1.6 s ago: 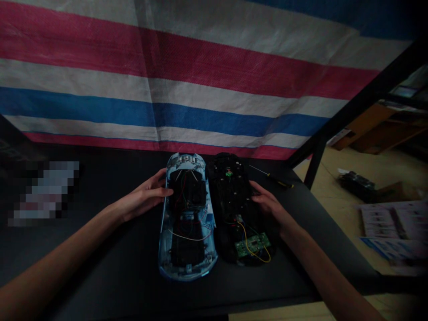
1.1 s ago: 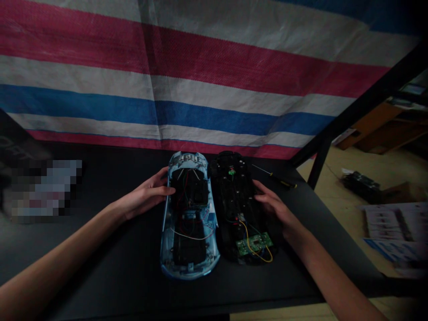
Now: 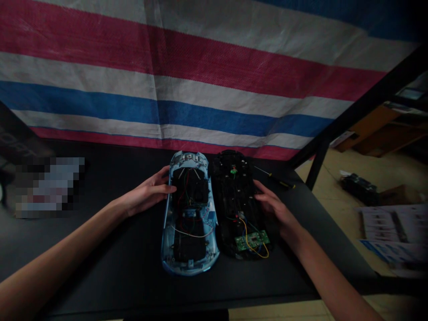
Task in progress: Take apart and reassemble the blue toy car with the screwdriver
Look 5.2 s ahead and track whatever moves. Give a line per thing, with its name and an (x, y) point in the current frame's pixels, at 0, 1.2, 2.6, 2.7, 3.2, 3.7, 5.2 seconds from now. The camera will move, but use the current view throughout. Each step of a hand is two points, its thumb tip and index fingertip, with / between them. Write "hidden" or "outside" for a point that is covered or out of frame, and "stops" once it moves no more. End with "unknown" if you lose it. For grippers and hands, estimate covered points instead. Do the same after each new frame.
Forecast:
blue toy car body shell: (190, 213) (189, 214) (168, 219) (167, 219) (166, 216) (167, 215) (169, 214)
black toy car chassis: (240, 205) (255, 195) (185, 221) (186, 219) (190, 216) (191, 215) (193, 211)
left hand: (176, 189)/(181, 169) (175, 191)/(180, 169) (172, 192)/(179, 171) (170, 188)/(178, 172) (174, 187)/(181, 168) (175, 186)/(177, 162) (174, 185)/(174, 157)
right hand: (253, 195)/(246, 181) (278, 181)/(242, 179) (176, 196)/(185, 170) (190, 186)/(195, 166) (206, 176)/(206, 162) (209, 176)/(207, 166) (212, 181)/(211, 175)

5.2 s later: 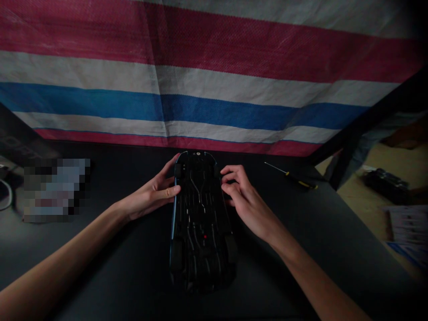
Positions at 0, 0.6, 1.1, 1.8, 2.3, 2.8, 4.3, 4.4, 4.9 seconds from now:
black-handled screwdriver: (247, 218) (247, 218) (247, 218) (247, 218) (247, 218) (247, 218) (239, 179) (243, 180) (240, 183)
right hand: (222, 183)/(221, 176) (225, 179)/(220, 173) (237, 214)/(237, 214) (222, 206)/(225, 207) (219, 205)/(221, 205) (220, 206)/(220, 203) (242, 179)/(250, 165) (243, 180)/(251, 165) (240, 185)/(249, 169)

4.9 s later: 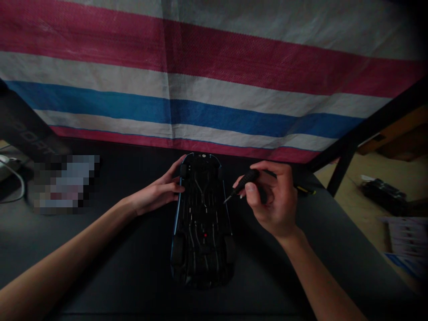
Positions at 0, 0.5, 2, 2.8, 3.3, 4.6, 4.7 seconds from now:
black-handled screwdriver: (244, 182) (249, 189) (250, 187) (251, 191) (252, 193) (251, 188) (251, 189)
right hand: (244, 185)/(252, 170) (241, 186)/(248, 180) (241, 183)/(238, 175) (242, 185)/(239, 180) stops

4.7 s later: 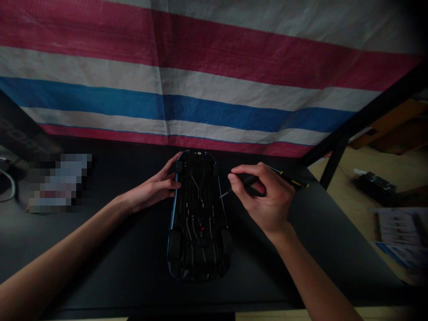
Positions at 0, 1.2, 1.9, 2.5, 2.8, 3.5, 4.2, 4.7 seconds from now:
black-handled screwdriver: (244, 183) (247, 187) (247, 189) (250, 190) (243, 182) (263, 207) stops
right hand: (232, 176)/(233, 176) (239, 181)/(228, 174) (233, 180)/(229, 178) (238, 179)/(229, 174) (238, 178)/(230, 178) (267, 186)/(267, 190) (254, 199)/(252, 197) (256, 202)/(253, 199)

